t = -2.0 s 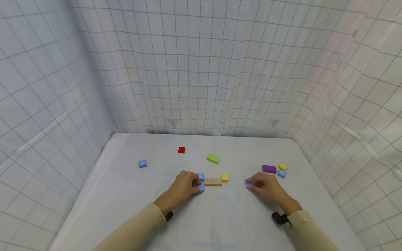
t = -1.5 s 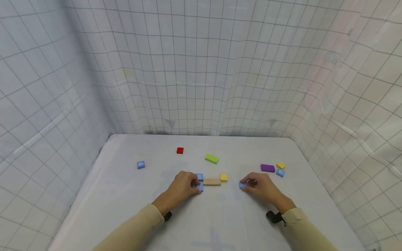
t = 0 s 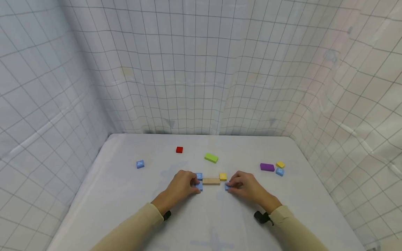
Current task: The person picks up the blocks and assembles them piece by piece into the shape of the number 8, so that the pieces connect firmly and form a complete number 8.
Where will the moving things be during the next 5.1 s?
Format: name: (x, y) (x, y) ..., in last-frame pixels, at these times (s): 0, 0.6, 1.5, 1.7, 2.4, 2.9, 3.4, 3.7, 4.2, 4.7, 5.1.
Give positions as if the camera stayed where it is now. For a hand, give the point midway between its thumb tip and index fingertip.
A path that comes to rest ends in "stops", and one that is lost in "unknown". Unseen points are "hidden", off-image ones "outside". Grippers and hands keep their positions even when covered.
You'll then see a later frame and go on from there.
right hand: (222, 189) (219, 189) (217, 189) (217, 189) (216, 189) (217, 189) (219, 188) (222, 188) (229, 188) (242, 181) (256, 174)

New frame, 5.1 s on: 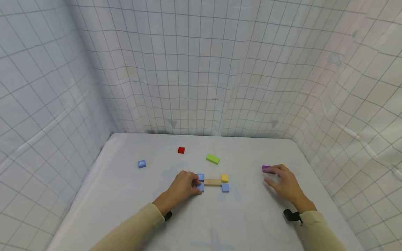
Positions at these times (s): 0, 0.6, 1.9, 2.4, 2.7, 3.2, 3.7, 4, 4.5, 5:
light blue square block: (282, 175) (282, 175) (281, 176) (277, 178) (275, 180) (268, 184) (262, 186) (258, 188) (251, 191) (246, 193)
right hand: (258, 176) (272, 174) (272, 177) (269, 179) (266, 181) (259, 184) (253, 185) (249, 188) (242, 192) (237, 195)

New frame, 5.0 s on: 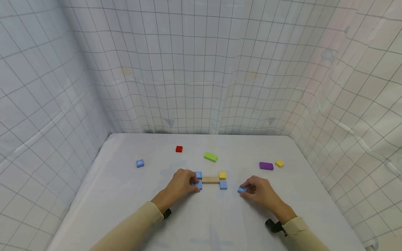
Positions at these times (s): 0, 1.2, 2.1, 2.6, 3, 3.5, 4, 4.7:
light blue square block: (242, 190) (233, 194) (225, 195) stops
right hand: (235, 192) (225, 196) (219, 197) stops

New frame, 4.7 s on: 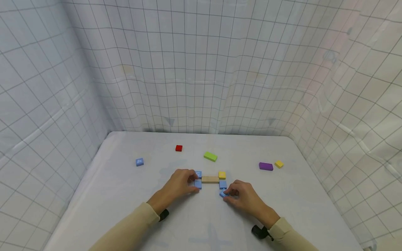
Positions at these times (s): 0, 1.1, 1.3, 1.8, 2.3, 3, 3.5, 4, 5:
light blue square block: (139, 162) (139, 162) (139, 162) (140, 162) (141, 164) (147, 170) (152, 173) (158, 176) (172, 184)
left hand: (192, 186) (143, 159) (138, 160) (134, 164) (134, 165) (139, 170) (145, 173) (151, 176) (164, 185)

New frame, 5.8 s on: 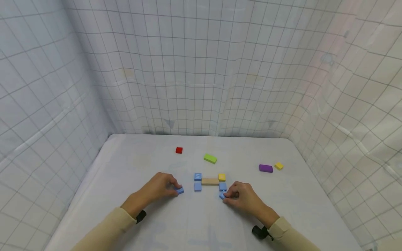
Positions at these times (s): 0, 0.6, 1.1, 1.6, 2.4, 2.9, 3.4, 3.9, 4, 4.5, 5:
light blue square block: (180, 190) (186, 195) (191, 198) (195, 198) stops
left hand: (173, 192) (179, 197) (185, 200) (188, 199) (191, 198) stops
right hand: (218, 200) (218, 199) (218, 200) (218, 200) (218, 200) (218, 200) (218, 200) (218, 199) (218, 199) (218, 197) (240, 179)

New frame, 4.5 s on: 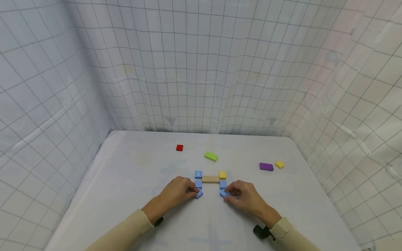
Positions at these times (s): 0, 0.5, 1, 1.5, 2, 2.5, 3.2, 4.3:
purple rectangular block: (266, 167) (266, 167) (267, 168) (267, 168) (262, 172) (257, 179) (252, 185) (240, 200)
right hand: (219, 195) (241, 177) (258, 169) (259, 169) (256, 174) (250, 181) (246, 187) (236, 202)

